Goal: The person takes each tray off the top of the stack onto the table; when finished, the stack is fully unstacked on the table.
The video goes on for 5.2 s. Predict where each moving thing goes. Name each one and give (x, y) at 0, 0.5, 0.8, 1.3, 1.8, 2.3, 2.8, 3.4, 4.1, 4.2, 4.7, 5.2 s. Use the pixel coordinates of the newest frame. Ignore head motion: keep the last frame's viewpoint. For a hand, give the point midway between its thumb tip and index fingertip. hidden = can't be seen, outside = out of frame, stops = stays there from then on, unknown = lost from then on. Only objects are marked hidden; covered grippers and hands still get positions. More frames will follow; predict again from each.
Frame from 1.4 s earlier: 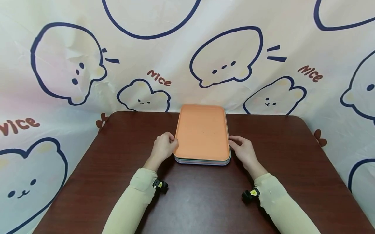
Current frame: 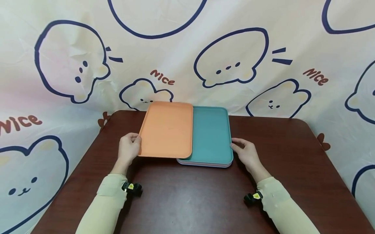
orange tray: (167, 129) (147, 129) (139, 131) (134, 132) stops
left hand: (136, 136) (117, 136) (107, 138) (100, 138) (101, 141) (102, 143) (101, 140) (124, 132) (161, 137) (166, 137) (176, 141) (176, 141)

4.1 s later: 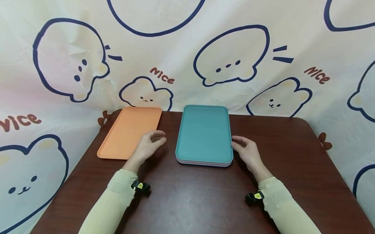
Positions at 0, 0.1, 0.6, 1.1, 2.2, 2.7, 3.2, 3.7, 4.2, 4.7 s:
teal tray: (204, 133) (204, 133) (204, 133) (205, 133) (182, 132) (178, 132) (178, 132) (186, 134) (196, 133) (216, 134)
blue tray: hidden hidden hidden (204, 164) (180, 163) (175, 163) hidden hidden hidden hidden
left hand: (161, 136) (165, 136) (176, 140) (175, 140) (152, 139) (148, 138) (147, 134) (150, 138) stops
right hand: (228, 139) (228, 140) (227, 141) (227, 141) (203, 140) (198, 139) (199, 139) (208, 137) (220, 137) (239, 140)

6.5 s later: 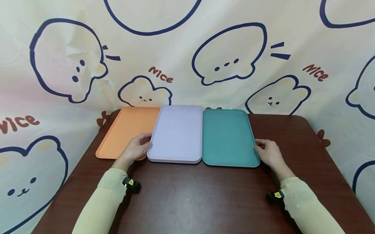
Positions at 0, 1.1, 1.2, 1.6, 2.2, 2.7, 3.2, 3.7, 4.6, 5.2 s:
lavender tray: (177, 133) (177, 133) (177, 133) (177, 133) (177, 133) (177, 133) (178, 131) (186, 131) (212, 129) (242, 132)
right hand: (251, 143) (228, 137) (225, 137) (213, 137) (201, 138) (197, 139) (199, 137) (208, 134) (237, 135) (267, 137)

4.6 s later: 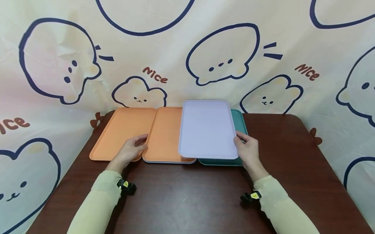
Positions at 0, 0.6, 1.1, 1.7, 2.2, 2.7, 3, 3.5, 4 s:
lavender tray: (207, 129) (236, 132) (256, 133) (272, 134) (276, 136) stops
right hand: (232, 134) (261, 136) (283, 139) (300, 139) (304, 141) (303, 144) (304, 146) (306, 146) (295, 142)

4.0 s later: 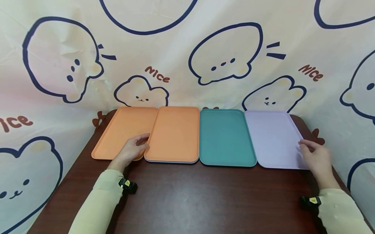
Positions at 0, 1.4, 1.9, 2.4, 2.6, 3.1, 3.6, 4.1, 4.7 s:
orange tray: (175, 133) (175, 133) (175, 133) (175, 133) (175, 133) (175, 133) (174, 132) (182, 133) (191, 138)
right hand: (298, 143) (235, 136) (217, 136) (202, 136) (199, 137) (194, 138) (194, 137) (204, 131) (213, 129)

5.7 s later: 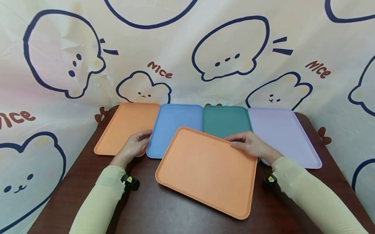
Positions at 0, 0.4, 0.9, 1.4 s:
orange tray: (208, 170) (206, 184) (205, 192) (205, 199)
right hand: (223, 142) (219, 151) (214, 158) (211, 164)

